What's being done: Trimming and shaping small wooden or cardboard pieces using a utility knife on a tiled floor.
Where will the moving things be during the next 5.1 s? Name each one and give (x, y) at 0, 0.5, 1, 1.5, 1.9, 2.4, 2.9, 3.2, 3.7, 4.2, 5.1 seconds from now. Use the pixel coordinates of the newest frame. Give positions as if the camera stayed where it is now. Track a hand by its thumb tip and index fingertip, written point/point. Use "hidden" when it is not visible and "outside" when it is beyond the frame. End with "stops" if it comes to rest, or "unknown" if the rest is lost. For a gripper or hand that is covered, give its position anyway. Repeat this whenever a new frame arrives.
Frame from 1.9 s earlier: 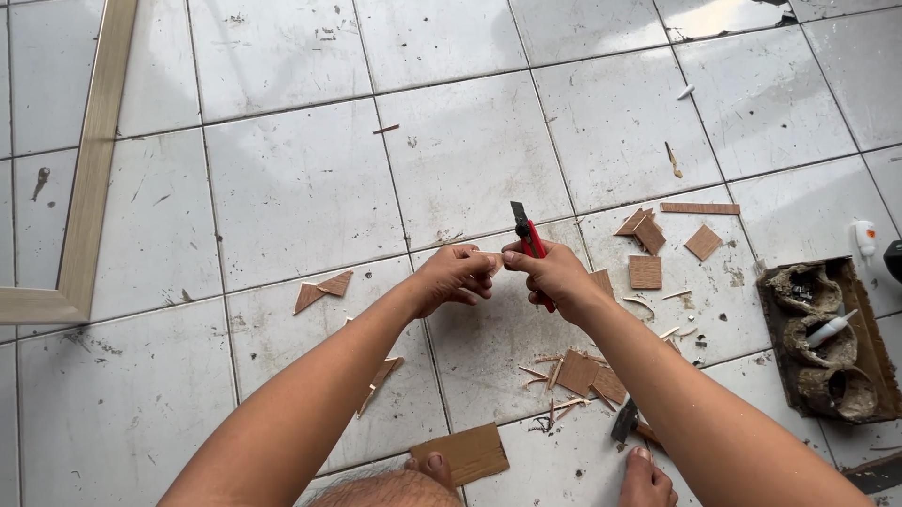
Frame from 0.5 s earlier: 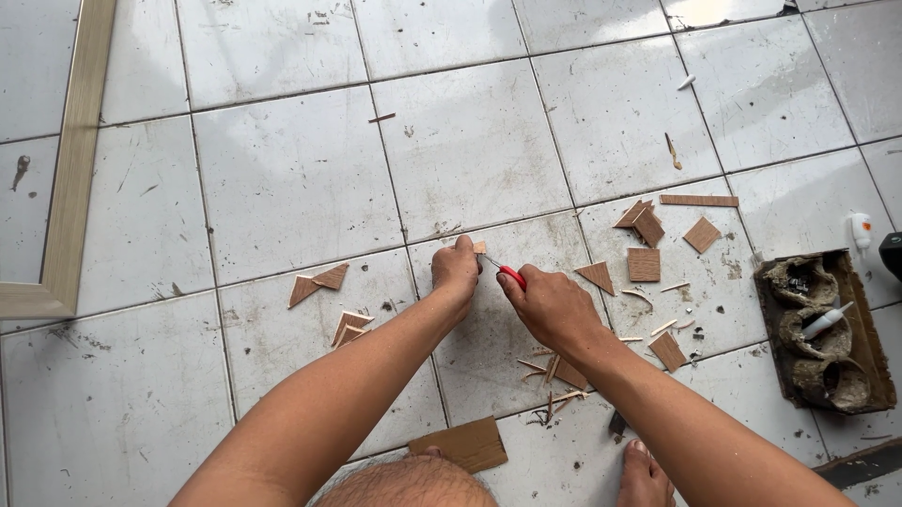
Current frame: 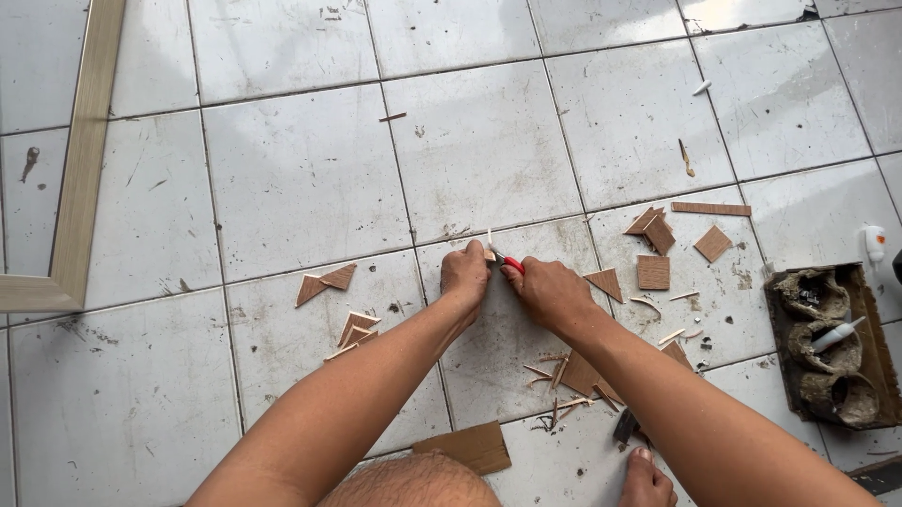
red utility knife: (512, 263) (531, 242) (545, 245) (524, 251) (521, 281) (516, 280) (516, 280) (515, 277) (511, 281) (516, 244) (637, 211)
left hand: (479, 251)/(492, 270) (496, 247)/(493, 266) (497, 259)/(492, 259) (477, 240)/(488, 267) (467, 243)/(480, 266) (470, 247)/(481, 263) (470, 247)/(481, 263) (470, 248)/(480, 265) (466, 245)/(480, 262) (473, 232)/(485, 267) (497, 254)/(486, 286)
right hand: (512, 265)/(528, 283) (504, 246)/(507, 250) (520, 249)/(525, 255) (499, 249)/(501, 263) (512, 279)/(524, 300) (508, 279)/(521, 300) (509, 281)/(523, 302) (509, 280)/(523, 301) (512, 287)/(523, 310) (494, 259)/(500, 275) (614, 204)/(619, 217)

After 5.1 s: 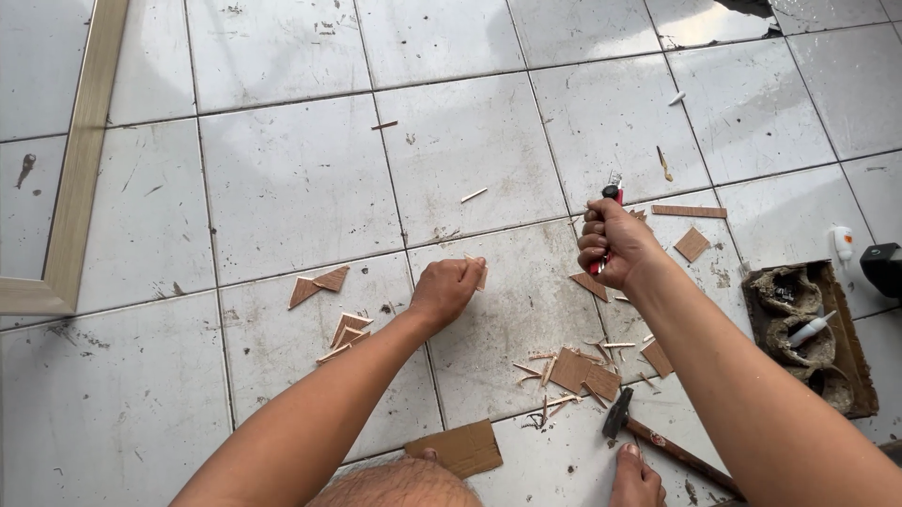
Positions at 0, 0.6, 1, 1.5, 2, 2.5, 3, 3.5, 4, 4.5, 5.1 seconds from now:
red utility knife: (610, 218) (493, 281) (489, 279) (488, 277) (489, 279) (479, 279) (473, 266) (554, 355) hidden hidden hidden
small triangular wood piece: (481, 276) (454, 258) (454, 256) (456, 254) (456, 257) (454, 257) (455, 260) (393, 321) hidden hidden hidden
left hand: (480, 262)/(470, 293) (443, 244)/(448, 264) (443, 244)/(450, 265) (444, 246)/(453, 265) (444, 247)/(453, 266) (443, 253)/(454, 269) (440, 251)/(455, 268) (405, 322)/(383, 337) (353, 332)/(330, 297) outside/(60, 266) (155, 295)/(176, 286)
right hand: (589, 212)/(594, 224) (488, 281)/(504, 302) (482, 279)/(499, 301) (481, 276)/(499, 303) (479, 275)/(495, 304) (473, 276)/(487, 300) (470, 264)/(487, 290) (516, 331)/(545, 324) (340, 260)/(348, 254) (145, 330)/(121, 302) (176, 222)/(194, 225)

